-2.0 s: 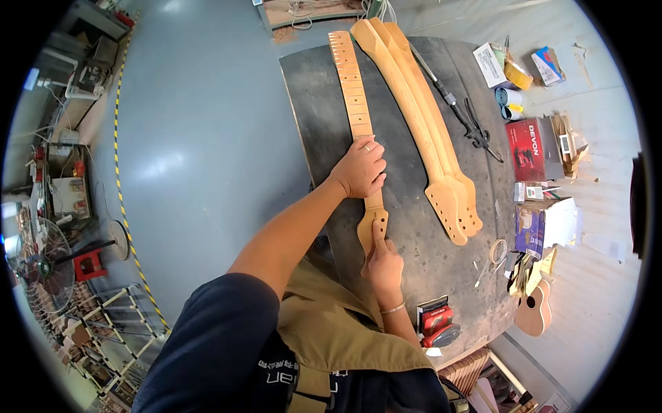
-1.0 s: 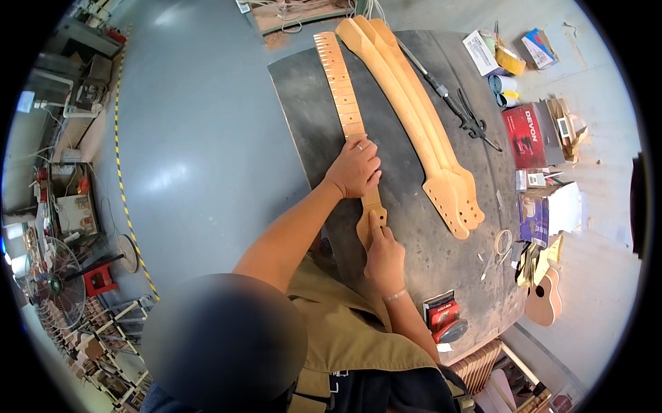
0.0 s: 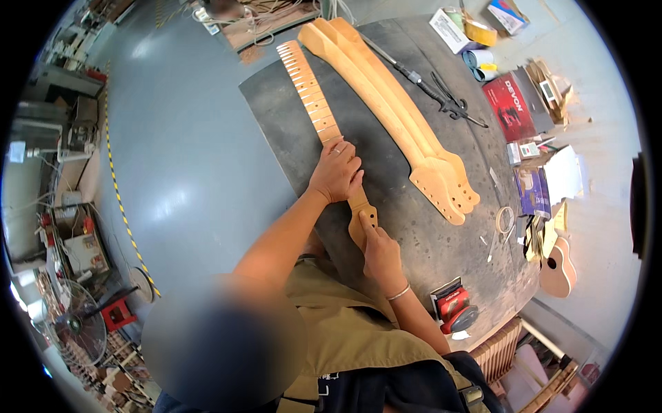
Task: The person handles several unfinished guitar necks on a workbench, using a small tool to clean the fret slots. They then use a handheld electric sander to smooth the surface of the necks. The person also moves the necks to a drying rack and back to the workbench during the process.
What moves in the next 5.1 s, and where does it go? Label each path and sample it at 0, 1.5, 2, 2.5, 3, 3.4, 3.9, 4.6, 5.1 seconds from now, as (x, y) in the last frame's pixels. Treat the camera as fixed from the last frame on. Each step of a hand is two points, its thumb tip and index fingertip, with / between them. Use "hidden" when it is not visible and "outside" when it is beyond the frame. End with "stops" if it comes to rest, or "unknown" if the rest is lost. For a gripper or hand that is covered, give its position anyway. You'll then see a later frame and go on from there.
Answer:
small thin metal tool: (366, 223) (369, 241) (362, 224) stops
right hand: (370, 244)/(365, 215) (370, 258)/(369, 231) (362, 243)/(361, 217) (359, 241)/(359, 217) (357, 239)/(357, 215) (358, 239)/(357, 218) (356, 243)/(355, 216) (355, 239)/(356, 216) (355, 237)/(353, 215)

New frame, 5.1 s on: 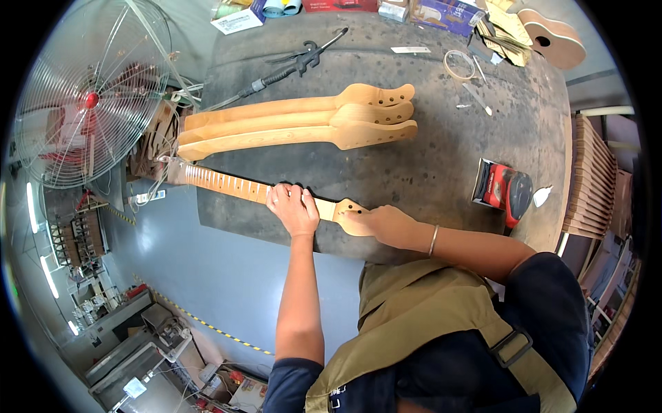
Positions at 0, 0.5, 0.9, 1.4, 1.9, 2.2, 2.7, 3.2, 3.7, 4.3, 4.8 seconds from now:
wooden guitar neck: (278, 196) (277, 197) (278, 197) (276, 197) (276, 198) (276, 196) (278, 193) (288, 162) stops
wooden guitar neck: (279, 135) (279, 135) (279, 135) (279, 135) (279, 135) (279, 135) (279, 135) (279, 135) (274, 137) (299, 218) (298, 215)
small thin metal tool: (357, 216) (360, 218) (357, 216) (359, 217) (355, 219) (355, 215) (358, 213) (423, 226) (425, 229) (387, 234) (371, 224)
left hand: (307, 191)/(302, 194) (306, 192)/(301, 194) (307, 192)/(302, 195) (307, 192)/(302, 194) (307, 192)/(301, 195) (307, 192)/(301, 194) (307, 188)/(302, 191) (311, 153)/(293, 144) (280, 139)/(288, 127) (323, 222)/(327, 213) (321, 185)/(323, 201)
right hand: (367, 226)/(347, 215) (371, 228)/(348, 217) (368, 227)/(345, 212) (372, 229)/(347, 216) (370, 230)/(347, 217) (370, 228)/(347, 217) (363, 222)/(345, 215) (429, 242)/(418, 221) (431, 246)/(425, 223) (398, 245)/(377, 234) (379, 233)/(363, 224)

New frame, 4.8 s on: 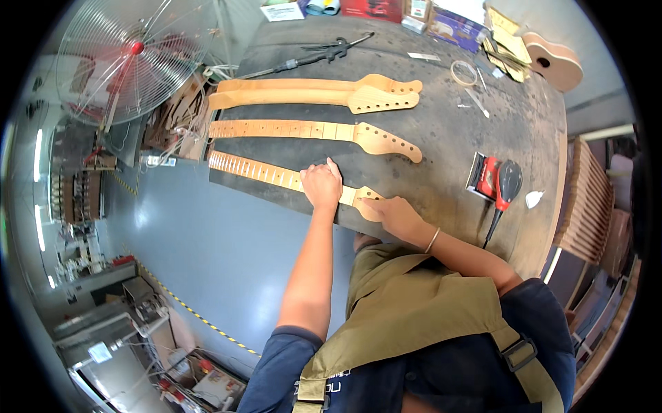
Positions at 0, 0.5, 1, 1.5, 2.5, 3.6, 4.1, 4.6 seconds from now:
small thin metal tool: (371, 201) (373, 205) (370, 207) (369, 207) (373, 204) (381, 207) (388, 215) (373, 208)
right hand: (377, 211)/(364, 201) (375, 208)/(364, 200) (369, 206)/(363, 207) (371, 209)/(361, 202) (383, 215)/(365, 202) (393, 215)/(375, 204) (398, 207)/(393, 210) (396, 218)/(376, 203)

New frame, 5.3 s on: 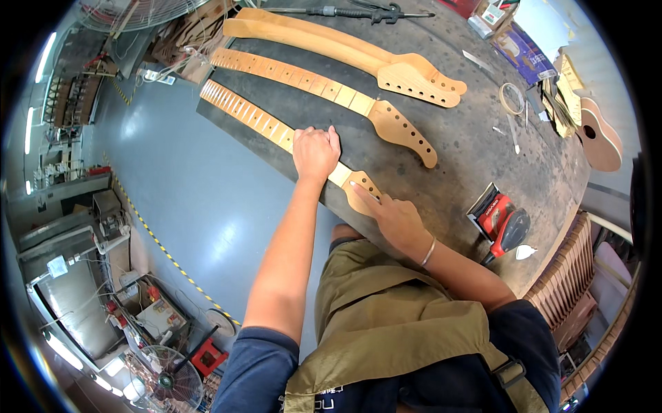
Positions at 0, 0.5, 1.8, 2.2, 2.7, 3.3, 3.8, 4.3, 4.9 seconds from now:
right hand: (379, 212)/(358, 186) (373, 214)/(359, 188) (375, 216)/(360, 188) (371, 214)/(359, 186) (373, 214)/(360, 188) (373, 215)/(359, 190) (373, 216)/(359, 191) (370, 212)/(355, 188) (364, 205)/(352, 185)

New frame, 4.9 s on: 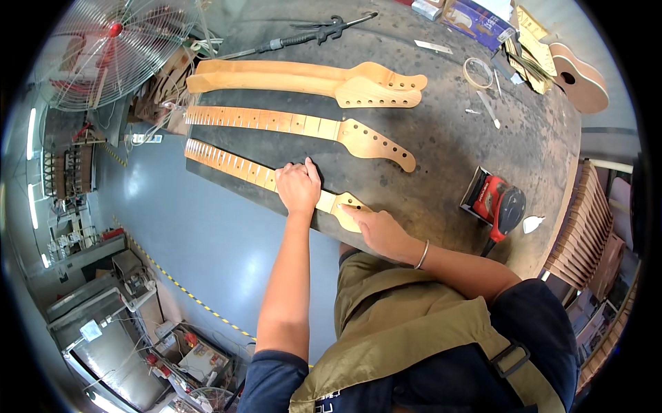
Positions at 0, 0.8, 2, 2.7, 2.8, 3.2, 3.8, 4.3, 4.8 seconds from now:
wooden guitar neck: (283, 183) (282, 182) (283, 182) (284, 182) (284, 182) (285, 181) (281, 181) (281, 177) (275, 133)
small thin metal tool: (352, 210) (350, 210) (347, 208) (355, 215) (355, 213) (353, 208) (352, 208) (402, 207) (402, 206)
left hand: (309, 159)/(308, 178) (308, 159)/(307, 178) (309, 158)/(308, 178) (310, 158)/(309, 179) (310, 158)/(309, 178) (310, 158)/(309, 177) (314, 159)/(311, 176) (293, 175)/(279, 163) (275, 96)/(272, 82)
right hand: (357, 222)/(342, 206) (355, 218)/(341, 206) (356, 209)/(339, 204) (367, 231)/(349, 211) (368, 229)/(348, 209) (368, 225)/(344, 208) (372, 221)/(346, 208) (409, 233)/(397, 202) (402, 234)/(405, 204)

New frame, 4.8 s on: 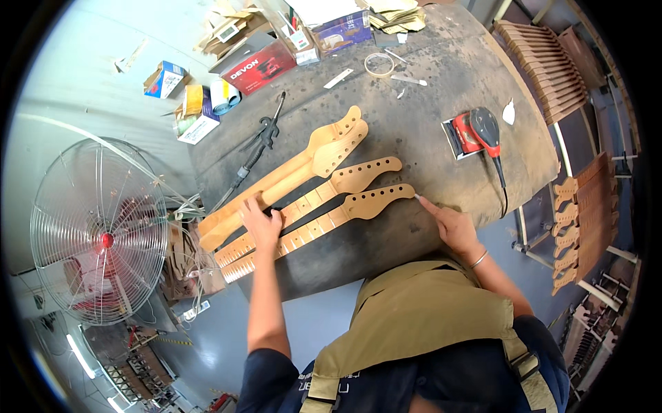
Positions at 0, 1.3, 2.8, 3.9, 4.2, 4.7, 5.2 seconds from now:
wooden guitar neck: (272, 196) (347, 263) (344, 253) stops
small thin metal tool: (422, 201) (412, 240) (410, 232) stops
left hand: (274, 209)/(264, 202) (350, 239)/(352, 247) (350, 228)/(357, 235) stops
right hand: (439, 218)/(422, 198) (432, 237)/(408, 242) (418, 233)/(406, 234) (412, 228)/(402, 232) (413, 226)/(405, 234) (422, 231)/(403, 234) (428, 229)/(404, 237)

